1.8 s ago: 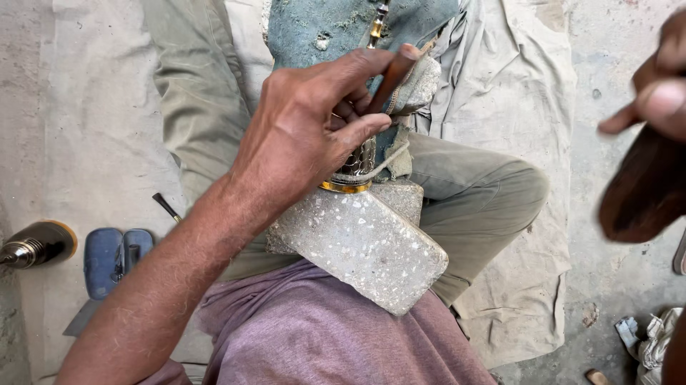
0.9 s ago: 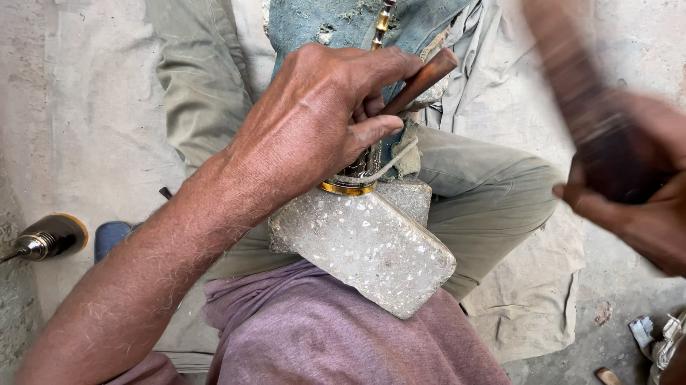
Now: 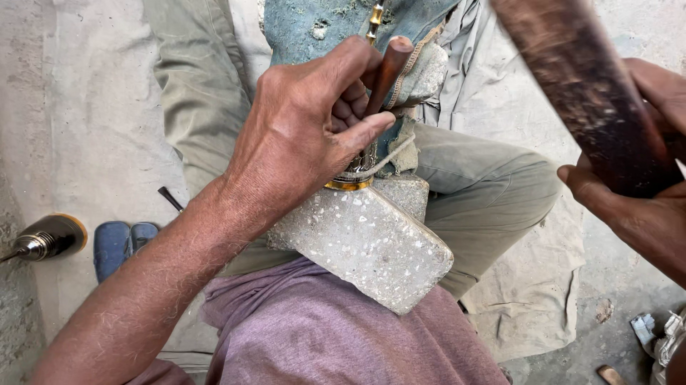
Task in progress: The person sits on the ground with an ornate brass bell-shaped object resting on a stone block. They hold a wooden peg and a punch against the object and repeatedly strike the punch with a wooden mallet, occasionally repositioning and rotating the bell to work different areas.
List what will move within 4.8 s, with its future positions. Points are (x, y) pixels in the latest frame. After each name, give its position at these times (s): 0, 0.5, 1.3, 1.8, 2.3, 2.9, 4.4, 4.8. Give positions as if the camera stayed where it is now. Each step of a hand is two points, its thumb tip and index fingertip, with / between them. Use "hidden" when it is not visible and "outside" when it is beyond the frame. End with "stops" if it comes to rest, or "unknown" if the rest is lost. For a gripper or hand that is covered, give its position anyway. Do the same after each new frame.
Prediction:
wooden-handled engraving punch: (385, 81) (393, 75) (383, 77) (379, 75) (384, 84) (340, 76) (380, 98) (373, 97)
flat wooden mallet: (590, 91) (642, 70) (590, 87) (641, 91) (565, 82) (494, 179) (658, 115) (543, 126)
left hand: (389, 124)/(375, 79) (391, 123)/(393, 62) (378, 120)/(387, 57) (377, 124)/(380, 66) (377, 125)/(370, 83) (339, 127)/(341, 64) (368, 127)/(392, 78) (367, 127)/(395, 75)
right hand: (575, 173)/(588, 133) (584, 158)/(574, 113) (557, 163)/(563, 97) (565, 166)/(578, 178) (548, 161)/(574, 78) (468, 195)/(478, 168) (536, 180)/(564, 150) (543, 174)/(560, 146)

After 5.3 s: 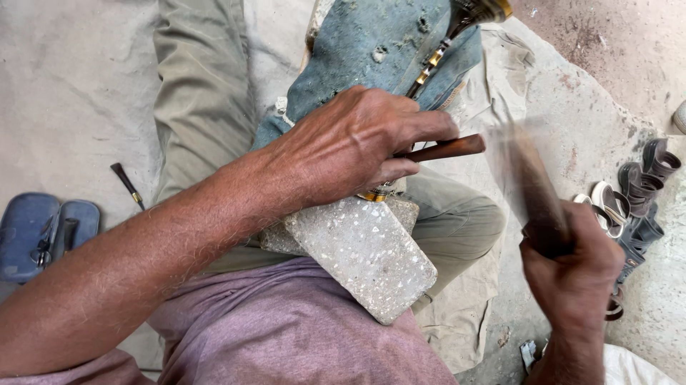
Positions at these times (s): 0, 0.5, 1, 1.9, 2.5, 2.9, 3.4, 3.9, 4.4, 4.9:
wooden-handled engraving punch: (439, 151) (434, 151) (433, 151) (419, 149) (424, 155) (424, 158) (432, 140) (442, 143) (443, 143) (448, 137)
flat wooden mallet: (534, 190) (610, 211) (562, 176) (584, 211) (576, 223) (500, 185) (575, 177) (576, 167) (572, 169) (594, 170)
left hand: (421, 174)/(454, 135) (418, 178)/(449, 136) (412, 176)/(446, 133) (405, 176)/(434, 133) (404, 175)/(434, 140) (408, 175)/(434, 142) (415, 167)/(444, 128) (420, 170)/(451, 132) (424, 168)/(445, 134) (427, 158)/(458, 123)
right hand: (529, 225)/(545, 209) (524, 222)/(551, 205) (525, 224)/(543, 208) (506, 224)/(531, 208) (513, 214)/(540, 201) (493, 218)/(503, 207) (498, 219)/(520, 199) (508, 211)/(524, 198) (509, 208)/(523, 199) (517, 206)/(538, 193)

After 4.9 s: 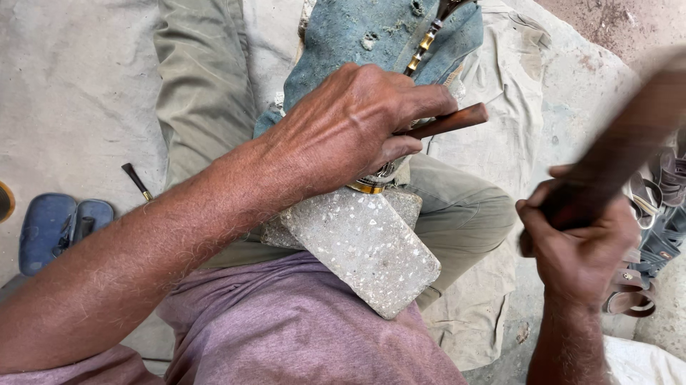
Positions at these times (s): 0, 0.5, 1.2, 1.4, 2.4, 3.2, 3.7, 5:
wooden-handled engraving punch: (443, 124) (442, 120) (442, 114) (442, 114) (436, 99) (436, 99) (431, 99) (429, 110)
flat wooden mallet: (616, 155) (617, 183) (622, 176) (571, 130) (625, 112) (596, 111) (615, 140) (612, 163)
left hand: (421, 148)/(453, 107) (428, 146)/(466, 100) (418, 141)/(452, 97) (420, 144)/(454, 97) (417, 134)/(443, 80) (410, 135)/(441, 78) (409, 132)/(438, 77) (407, 133)/(428, 98)
right hand: (529, 199)/(551, 184) (528, 201)/(566, 175) (551, 188)/(581, 162) (547, 189)/(562, 170) (547, 171)/(564, 148) (541, 175)/(556, 153) (534, 176)/(549, 165) (532, 184)/(539, 177)

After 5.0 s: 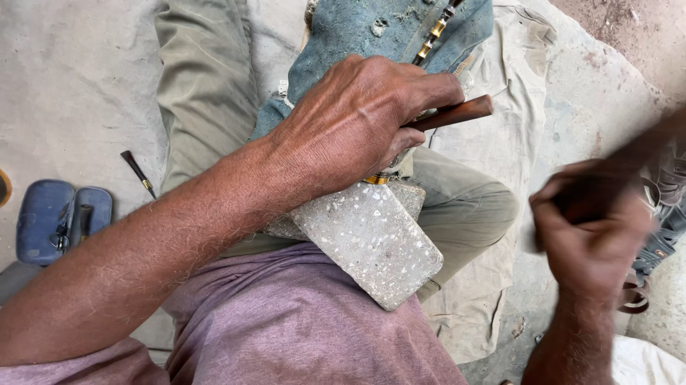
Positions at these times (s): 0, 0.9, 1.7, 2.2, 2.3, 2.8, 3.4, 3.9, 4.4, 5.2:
wooden-handled engraving punch: (446, 115) hidden outside outside (201, 6) (169, 50) (249, 160) (217, 128) (192, 102) hidden
flat wooden mallet: (622, 171) outside outside outside outside outside outside outside outside (397, 283)
gray rope loop: hidden (326, 145) (302, 140) (298, 139) (300, 134) (304, 142) (333, 137) (336, 130) (320, 130) (300, 116)
left hand: (422, 138)/(446, 104) (276, 50)/(280, 53) outside outside outside (218, 8)/outside (280, 161)/(296, 120) (283, 141)/(295, 101) (173, 128)/(209, 96) (233, 5)/outside
right hand: (540, 189)/(548, 183) (409, 341)/(447, 384) (408, 370)/outside (392, 356)/outside (390, 349)/outside (388, 363)/outside (410, 338)/outside (425, 328)/(500, 366) (454, 354)/outside (439, 190)/(436, 178)

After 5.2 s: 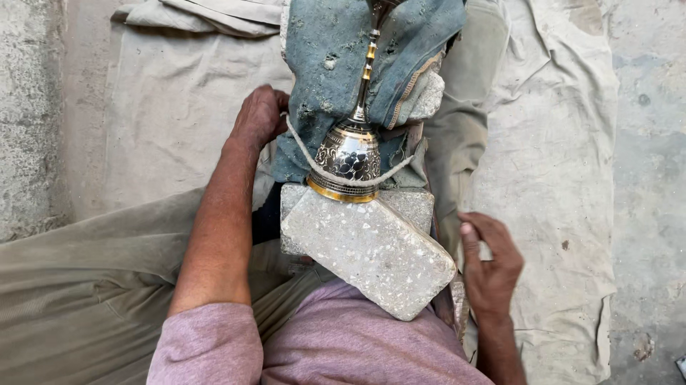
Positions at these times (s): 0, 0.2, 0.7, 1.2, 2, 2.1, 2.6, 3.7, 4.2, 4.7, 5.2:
wooden-handled engraving punch: hidden hidden hidden (284, 155) (280, 152) (283, 126) (279, 103) (279, 99) (287, 91) (290, 93) (293, 96)
flat wooden mallet: (445, 308) (445, 308) (445, 308) (445, 308) (445, 308) (445, 308) hidden outside outside (475, 8) (510, 9)
ornate bell-shaped brass goblet: (350, 147) (350, 147) (354, 141) (344, 140) (337, 123) stops
gray rope loop: (345, 181) (343, 178) (351, 176) (337, 172) (340, 166) stops
left hand: (290, 120)/(297, 105) (290, 129)/(295, 123) (316, 161)/(302, 120) (333, 195)/(302, 133) (292, 171)/(302, 139) (288, 151)/(299, 116) (302, 130)/(296, 100) (306, 121)/(269, 77) (311, 120)/(274, 74) (311, 124)/(276, 73) (314, 129)/(279, 74)
right hand: (459, 226)/(458, 216) (441, 199)/(435, 182) (353, 193)/(358, 146) (368, 191)/(384, 164) (436, 156)/(434, 140) (426, 166)/(428, 142) (430, 137)/(427, 121) outside outside outside unknown

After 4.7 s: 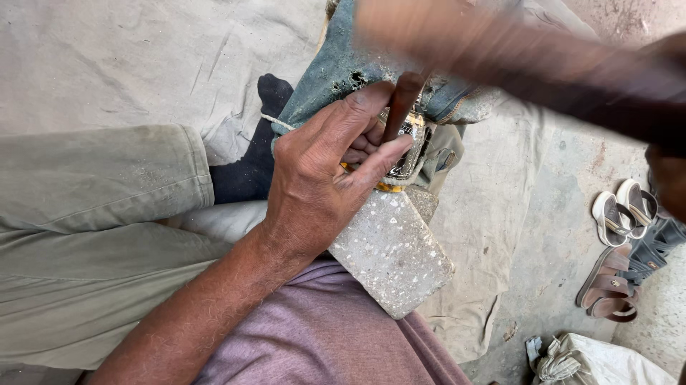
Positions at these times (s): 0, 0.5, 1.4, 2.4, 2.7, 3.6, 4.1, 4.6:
wooden-handled engraving punch: (399, 110) (401, 114) (403, 116) (408, 119) (409, 119) (324, 99) (363, 97) (399, 114)
flat wooden mallet: (557, 73) (567, 78) (580, 85) (663, 129) (645, 87) (614, 15) hidden hidden
left hand: (406, 147)/(396, 85) (406, 152)/(398, 87) (402, 154)/(403, 87) (398, 156)/(409, 89) (399, 155)/(410, 93) (365, 124)/(335, 115) (385, 133)/(364, 98) (406, 152)/(400, 102)

